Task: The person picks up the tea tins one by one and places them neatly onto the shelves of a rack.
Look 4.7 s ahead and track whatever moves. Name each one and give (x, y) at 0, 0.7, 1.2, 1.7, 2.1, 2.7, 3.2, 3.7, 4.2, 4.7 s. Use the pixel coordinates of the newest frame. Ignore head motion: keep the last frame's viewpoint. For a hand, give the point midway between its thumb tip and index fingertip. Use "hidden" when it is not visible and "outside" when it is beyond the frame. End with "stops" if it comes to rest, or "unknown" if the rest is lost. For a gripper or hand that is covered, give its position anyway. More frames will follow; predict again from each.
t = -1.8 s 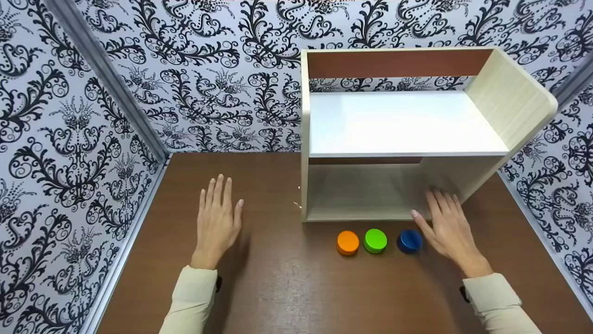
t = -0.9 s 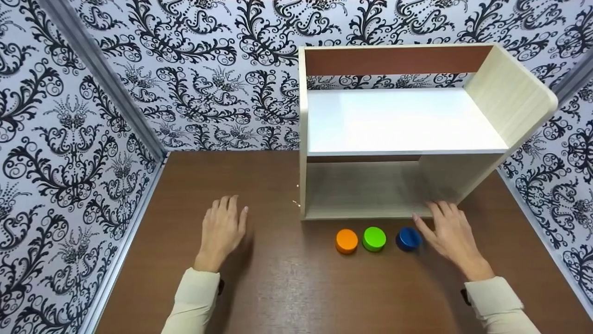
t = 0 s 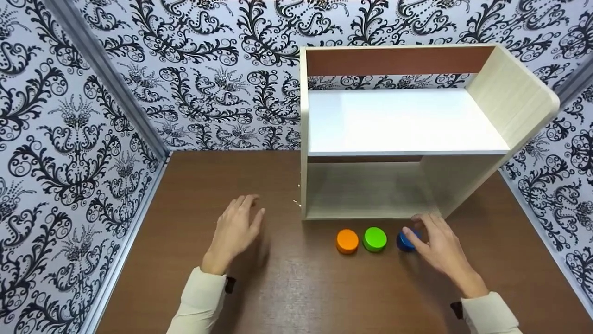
left hand: (264, 207) (280, 164) (293, 140) (303, 122) (310, 114) stops
right hand: (410, 229) (389, 236) (374, 242) (364, 243) (363, 244) (363, 244) (373, 243) (386, 241) (404, 236) (414, 233)

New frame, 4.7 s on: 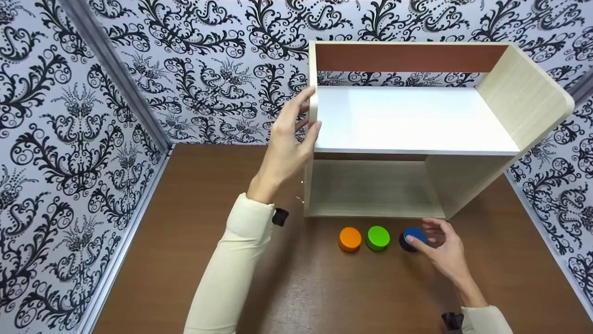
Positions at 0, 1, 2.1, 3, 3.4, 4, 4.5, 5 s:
blue round tea tin: (412, 239) (412, 239) (412, 239) (413, 238) (414, 238) (417, 234) (416, 228) (414, 225)
right hand: (418, 233) (416, 238) (411, 240) (409, 240) (410, 240) (415, 235) (414, 231) (410, 226)

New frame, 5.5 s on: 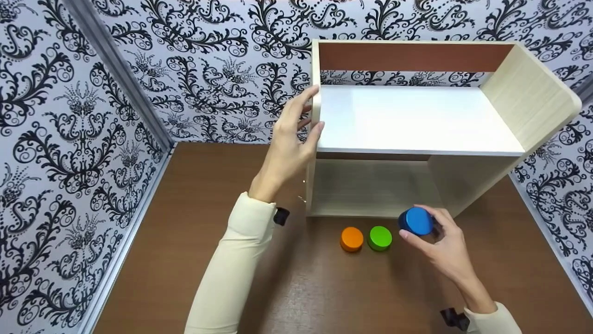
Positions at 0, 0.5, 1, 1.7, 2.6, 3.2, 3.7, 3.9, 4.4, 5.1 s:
blue round tea tin: (415, 222) (412, 215) (409, 205) (405, 188) (400, 157) (392, 138) (386, 128) (382, 124) (376, 113) (372, 113)
right hand: (410, 223) (407, 216) (403, 206) (400, 191) (394, 160) (383, 140) (378, 129) (375, 125) (369, 114) (364, 115)

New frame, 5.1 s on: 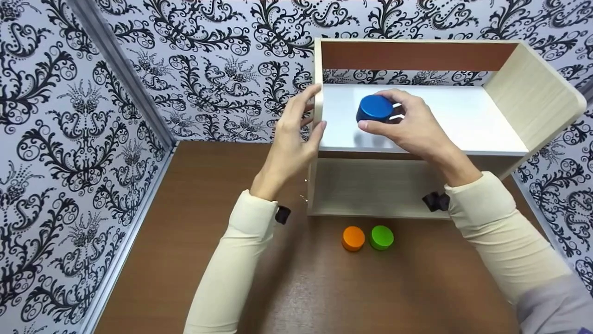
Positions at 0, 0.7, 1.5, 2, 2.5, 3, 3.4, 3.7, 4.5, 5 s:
blue round tea tin: (374, 112) (369, 116) (364, 125) stops
right hand: (366, 114) (363, 118) (359, 127) (359, 128) (359, 127) (366, 121) (376, 121) (382, 126) (397, 150) (402, 163)

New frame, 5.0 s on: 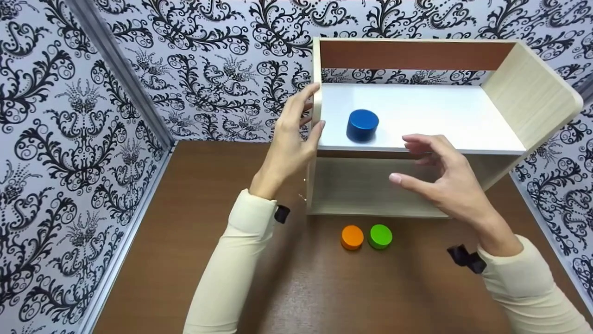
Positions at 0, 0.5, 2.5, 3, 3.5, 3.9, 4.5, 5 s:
right hand: (400, 162) (404, 179) (393, 213) (390, 220) (389, 225) (382, 231) (380, 236) (378, 237)

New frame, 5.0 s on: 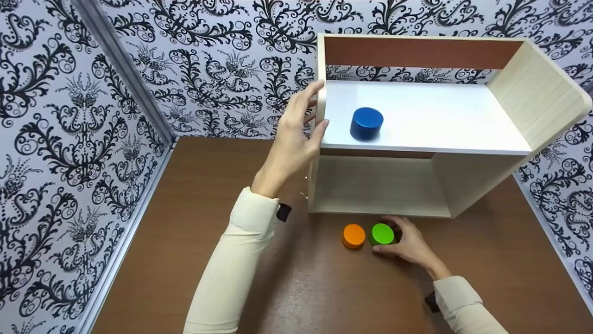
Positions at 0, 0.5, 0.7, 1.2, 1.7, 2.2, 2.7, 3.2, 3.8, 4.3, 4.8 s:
green round tea tin: (382, 235) (382, 235) (382, 235) (381, 235) (382, 236) (382, 235) (387, 232) (393, 228) (396, 224) (397, 221) (399, 217)
right hand: (379, 236) (377, 236) (376, 236) (375, 238) (375, 239) (376, 240) (381, 236) (386, 232) (389, 228) (389, 225) (390, 222)

